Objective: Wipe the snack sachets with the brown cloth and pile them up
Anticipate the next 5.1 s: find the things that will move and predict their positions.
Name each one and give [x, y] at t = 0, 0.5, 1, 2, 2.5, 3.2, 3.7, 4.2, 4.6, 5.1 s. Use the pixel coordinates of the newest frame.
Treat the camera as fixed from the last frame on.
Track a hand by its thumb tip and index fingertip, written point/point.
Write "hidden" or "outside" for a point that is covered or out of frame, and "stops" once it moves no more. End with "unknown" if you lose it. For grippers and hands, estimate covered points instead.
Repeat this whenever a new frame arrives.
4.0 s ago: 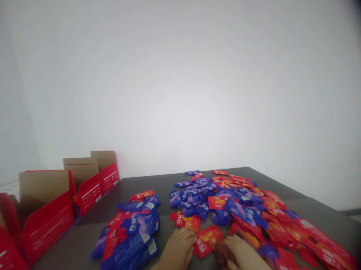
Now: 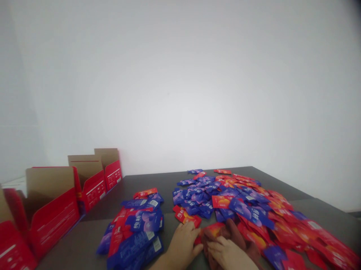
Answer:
brown cloth: [225, 241] [226, 238] [229, 238] [230, 241] [228, 238] [224, 235] [224, 239] [220, 229] [235, 234] [233, 236]
red snack sachet: [209, 233] [202, 237] [211, 237] [138, 209] stops
red snack sachet: [188, 217] [188, 217] [188, 217] [188, 217] [193, 220] [205, 235] [203, 232] stops
left hand: [203, 249]/[203, 235] [203, 249]/[203, 237] [212, 252]/[208, 234] [157, 210]/[163, 208] [186, 231]/[181, 208] [198, 254]/[192, 228] [195, 237]/[197, 229] [194, 234]/[199, 231] [190, 235]/[197, 226] [190, 237]/[198, 226]
right hand: [215, 253]/[205, 244] [213, 245]/[204, 236] [232, 242]/[224, 247] [224, 261]/[213, 231] unknown

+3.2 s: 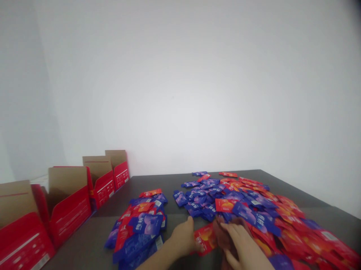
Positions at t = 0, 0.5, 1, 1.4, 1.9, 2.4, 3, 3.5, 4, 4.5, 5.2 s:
brown cloth: [227, 238] [226, 243] [222, 233] [239, 239] [237, 241] [221, 235] [218, 237] [229, 238] [238, 242] [234, 234] [235, 236]
red snack sachet: [206, 238] [206, 234] [206, 235] [207, 235] [206, 235] [198, 234] [198, 235] [199, 236] [207, 234] [205, 235] [204, 235]
left hand: [199, 256]/[194, 230] [197, 239]/[200, 231] [196, 236]/[201, 233] [193, 237]/[199, 228] [192, 238]/[200, 229] [194, 237]/[201, 229] [192, 237]/[200, 228] [195, 235]/[198, 237] stops
right hand: [232, 253]/[220, 230] [231, 247]/[217, 232] [206, 242]/[197, 238] [222, 244]/[216, 238] [223, 257]/[213, 243] [205, 243]/[201, 236] [200, 254]/[192, 246] [209, 245]/[202, 237] [221, 250]/[214, 241] [217, 236]/[212, 234] [218, 238]/[212, 237]

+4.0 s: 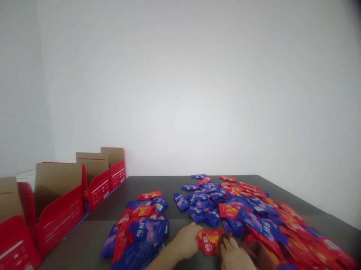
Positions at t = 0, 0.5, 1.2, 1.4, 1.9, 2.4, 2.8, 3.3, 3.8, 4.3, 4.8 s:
brown cloth: [243, 249] [240, 241] [241, 243] [228, 242] [241, 246] [244, 254] [229, 249] [229, 247] [235, 245] [238, 243] [242, 241]
red snack sachet: [211, 241] [210, 242] [208, 242] [208, 242] [207, 243] [210, 242] [210, 238] [210, 237] [201, 241] [199, 243] [155, 219]
left hand: [197, 241]/[202, 243] [198, 242]/[202, 243] [199, 241]/[202, 244] [199, 241]/[202, 242] [196, 241]/[202, 241] [194, 242]/[202, 238] [195, 242]/[202, 238] [196, 241]/[203, 238] [199, 242]/[204, 242] [182, 229]/[188, 229] [148, 199]/[150, 198]
right hand: [225, 257]/[216, 247] [223, 243]/[216, 240] [224, 245]/[216, 244] [207, 245]/[200, 241] [220, 246]/[213, 242] [223, 263]/[214, 258] [206, 260]/[200, 258] [199, 258]/[197, 248] [213, 249]/[204, 244] unknown

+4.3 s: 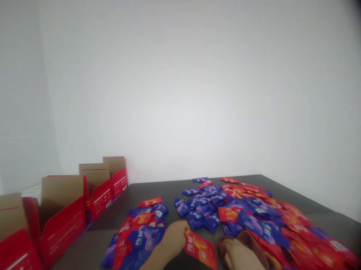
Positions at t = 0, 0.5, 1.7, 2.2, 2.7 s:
red snack sachet: [200, 249] [155, 226] [167, 236] [176, 234] [176, 234]
blue snack sachet: [181, 207] [181, 207] hidden [209, 251] [212, 253]
left hand: [181, 235]/[188, 235] [147, 207]/[150, 205] [191, 220]/[190, 223] [205, 263]/[201, 244] [204, 260]/[199, 254]

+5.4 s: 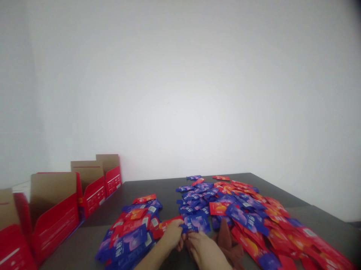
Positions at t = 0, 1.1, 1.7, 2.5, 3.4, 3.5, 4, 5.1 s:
brown cloth: [220, 245] [210, 247] [214, 240] hidden hidden hidden [241, 243] [236, 237]
red snack sachet: [165, 227] [165, 227] [166, 231] [152, 227] stops
blue snack sachet: [196, 224] [167, 209] stops
blue snack sachet: hidden hidden hidden [187, 212] [209, 241] [209, 239] [210, 244] [210, 243]
left hand: [189, 227]/[190, 228] [216, 269]/[219, 251] [194, 226]/[197, 215] [188, 220]/[187, 217] [203, 256]/[196, 233] [204, 255]/[198, 236] [204, 253]/[206, 255] [201, 249]/[207, 246]

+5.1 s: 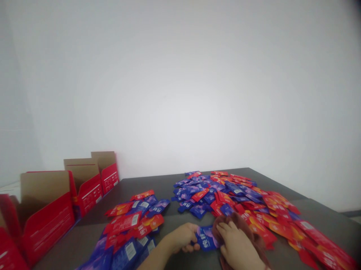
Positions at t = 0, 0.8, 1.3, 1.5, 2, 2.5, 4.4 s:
brown cloth: [234, 231] [219, 236] [219, 234] [221, 238] [231, 233] [227, 233] hidden
blue snack sachet: [208, 238] [196, 239] [195, 236] [197, 236] [208, 234] [201, 242] [159, 206]
left hand: [198, 245]/[205, 241] [200, 243]/[205, 240] [199, 244]/[203, 240] [197, 245]/[204, 242] [186, 228]/[197, 228] [196, 241]/[193, 243] [146, 203]/[149, 207]
right hand: [227, 247]/[215, 229] [219, 263]/[199, 238] [218, 260]/[200, 236] [221, 266]/[201, 246] [235, 236]/[221, 217] [215, 255]/[204, 234] unknown

